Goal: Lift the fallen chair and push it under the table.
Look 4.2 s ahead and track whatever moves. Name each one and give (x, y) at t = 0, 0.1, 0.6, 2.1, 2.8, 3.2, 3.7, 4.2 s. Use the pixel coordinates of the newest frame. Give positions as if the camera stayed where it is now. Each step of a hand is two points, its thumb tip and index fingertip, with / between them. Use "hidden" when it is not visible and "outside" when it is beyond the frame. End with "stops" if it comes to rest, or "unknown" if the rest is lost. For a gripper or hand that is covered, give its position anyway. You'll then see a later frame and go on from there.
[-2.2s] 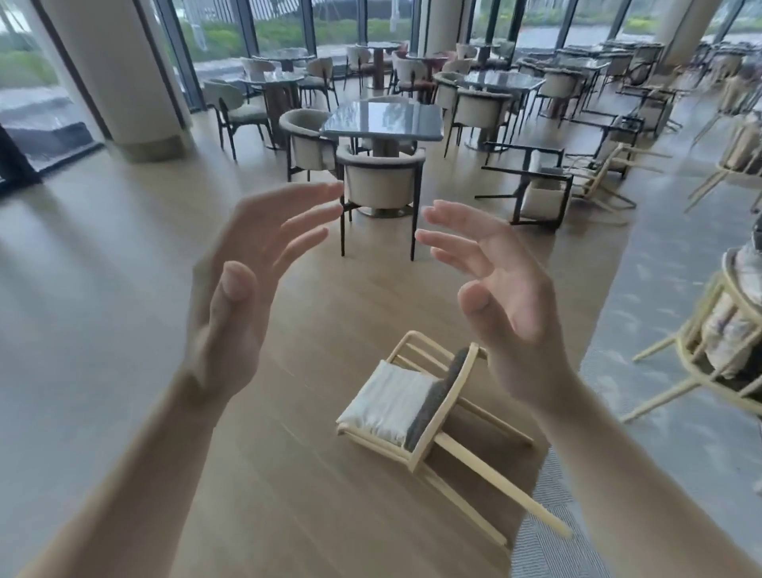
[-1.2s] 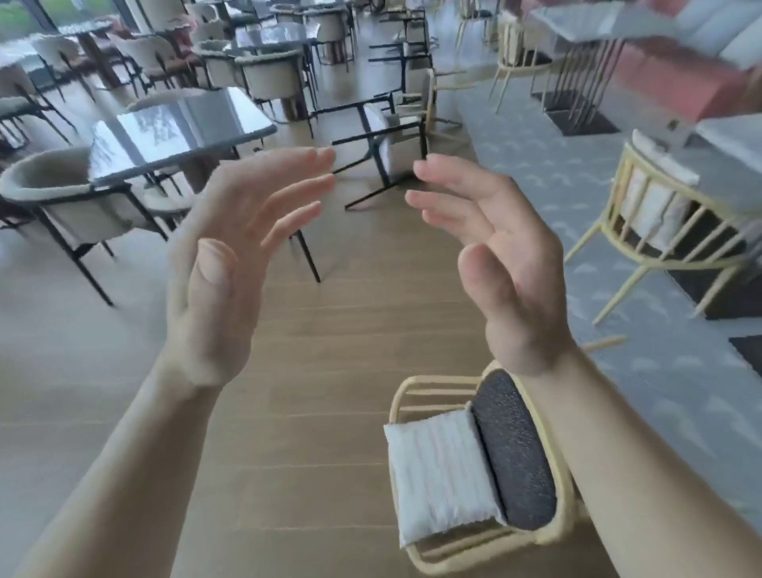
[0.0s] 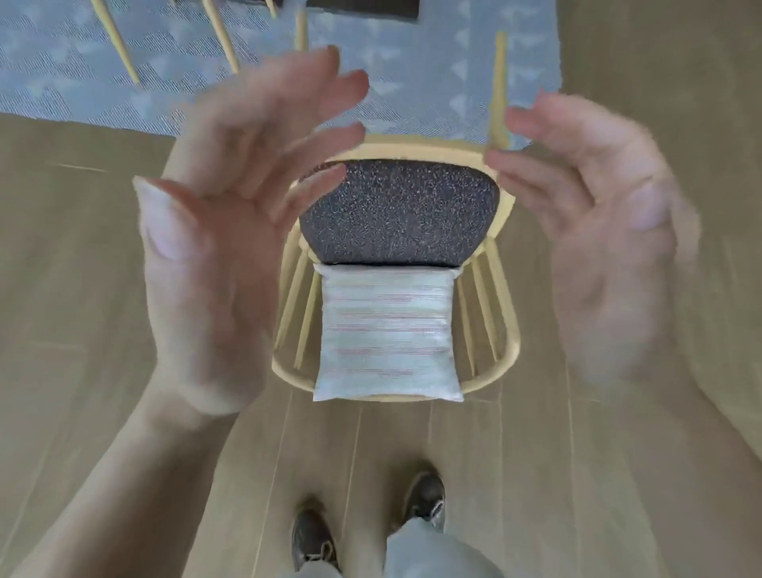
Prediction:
wooden spindle chair with striped cushion: (391, 265) (391, 265) (391, 265) (431, 68) outside outside outside outside
right hand: (629, 166)/(531, 114) (479, 273)/(463, 225) (412, 323)/(420, 299) (492, 53)/(478, 69) outside outside outside outside

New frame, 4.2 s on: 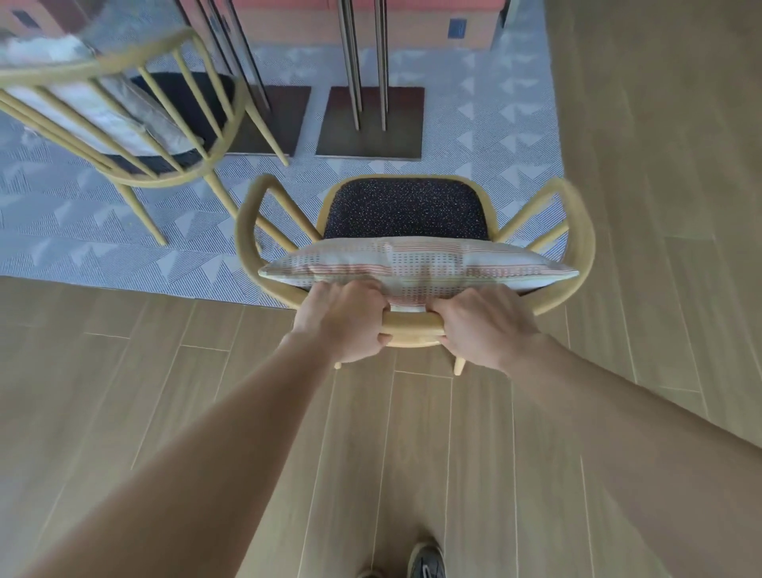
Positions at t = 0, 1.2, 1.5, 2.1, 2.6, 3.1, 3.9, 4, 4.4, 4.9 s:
wooden spindle chair with striped cushion: (411, 248) outside outside outside (272, 6) outside outside outside stops
left hand: (392, 323)/(380, 314) (348, 84)/(343, 82) (348, 79)/(340, 80) (320, 103)/(316, 98) (301, 105)/(296, 101) (276, 100)/(270, 97) (293, 73)/(289, 79) outside/(266, 4) unknown
right hand: (436, 317)/(431, 312) (372, 73)/(372, 75) (368, 73)/(370, 69) (340, 93)/(342, 92) (322, 100)/(324, 97) (293, 90)/(300, 88) (284, 85)/(311, 86) (257, 9)/(281, 21) outside unknown

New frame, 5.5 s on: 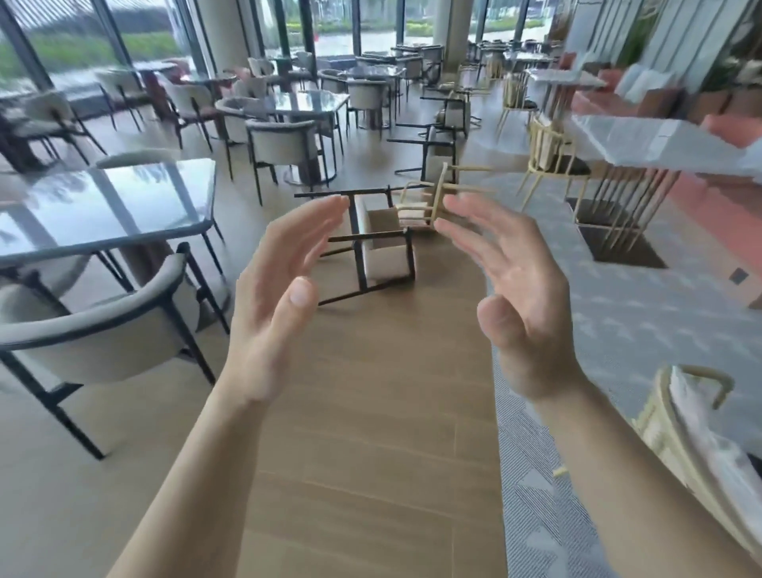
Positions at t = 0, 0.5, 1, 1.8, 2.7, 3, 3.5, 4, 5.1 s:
left hand: (319, 252)/(341, 193) (491, 161)/(472, 138) (471, 114)/(461, 105) (507, 68)/(497, 64) (470, 54)/(456, 53) (474, 61)/(459, 61) (456, 71)/(441, 75) (436, 85)/(423, 90) (409, 267)/(408, 268)
right hand: (479, 279)/(457, 207) (559, 166)/(517, 151) (516, 115)/(493, 112) (527, 73)/(515, 70) (481, 57)/(463, 58) (471, 61)/(453, 63) (449, 72)/(434, 73) (430, 86)/(415, 90) (405, 250)/(405, 254)

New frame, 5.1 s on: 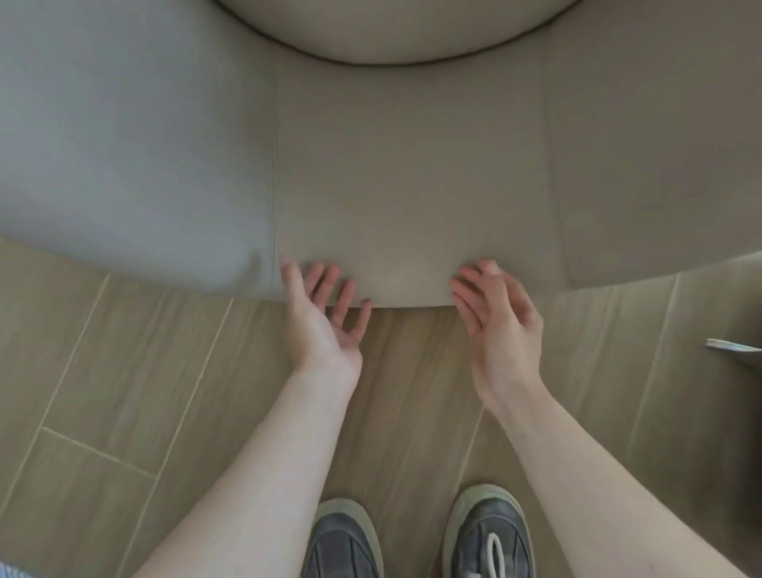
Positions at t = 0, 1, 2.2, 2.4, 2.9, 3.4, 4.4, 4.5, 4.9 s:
beige armchair with black legs: (399, 83) outside hidden hidden hidden hidden hidden hidden hidden
left hand: (288, 252)/(326, 263) (156, 134)/(142, 227) unknown
right hand: (483, 265)/(471, 268) outside/(729, 172) unknown

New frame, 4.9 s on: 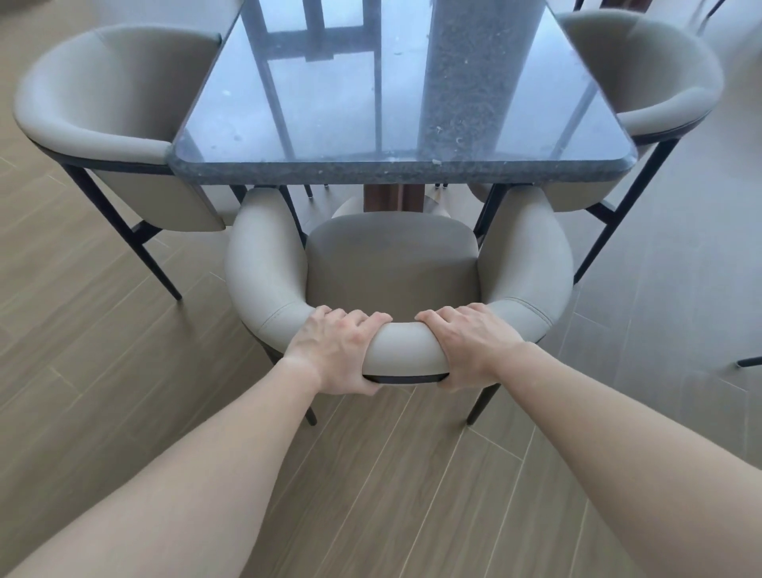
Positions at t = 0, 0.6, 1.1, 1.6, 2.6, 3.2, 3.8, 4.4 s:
beige armchair with black legs: (395, 288) (446, 315) (437, 319) (395, 315) (396, 300) (478, 322) (478, 322) hidden
left hand: (385, 383)/(385, 320) (435, 421)/(433, 364) (429, 421)/(416, 366) (382, 423)/(372, 368) (377, 404)/(369, 348) unknown
right hand: (434, 385)/(421, 323) (495, 420)/(497, 369) (489, 422)/(477, 375) (444, 421)/(432, 371) (430, 404)/(427, 353) unknown

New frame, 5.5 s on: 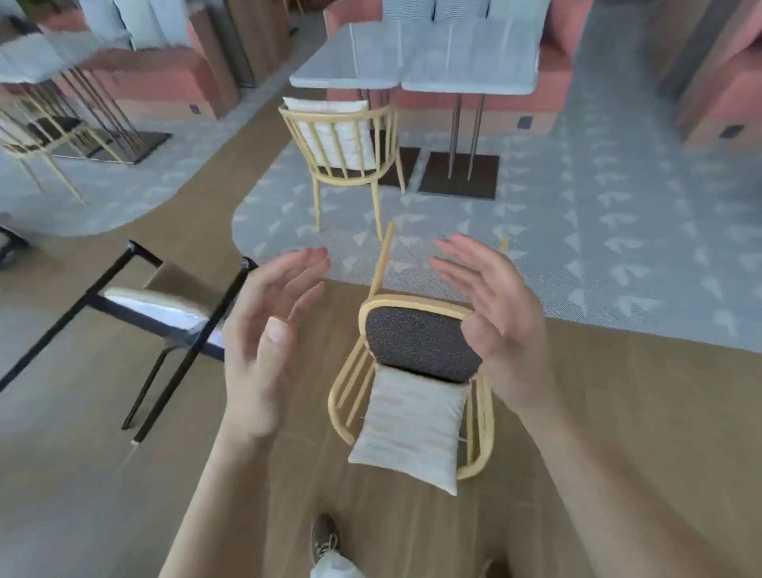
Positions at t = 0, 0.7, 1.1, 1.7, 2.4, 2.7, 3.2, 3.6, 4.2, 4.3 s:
wooden spindle chair with striped cushion: (419, 375) (419, 375) (419, 375) (420, 378) (423, 344) (432, 294) (441, 241) (443, 223) (442, 212) (442, 211)
left hand: (283, 300)/(306, 246) (358, 284)/(374, 272) (390, 366)/(394, 355) (401, 410)/(385, 382) (393, 372)/(377, 347) (399, 311)/(391, 298) (421, 235)/(412, 234) (434, 208)/(434, 218) (440, 221)/(433, 216) (443, 231)/(432, 218)
right hand: (463, 297)/(448, 241) (430, 317)/(449, 310) (424, 377)/(437, 367) (432, 415)/(456, 398) (444, 384)/(455, 373) (448, 319)/(460, 324) (467, 242)/(476, 255) (461, 212)/(463, 222) (443, 226)/(452, 222) (442, 239)/(453, 232)

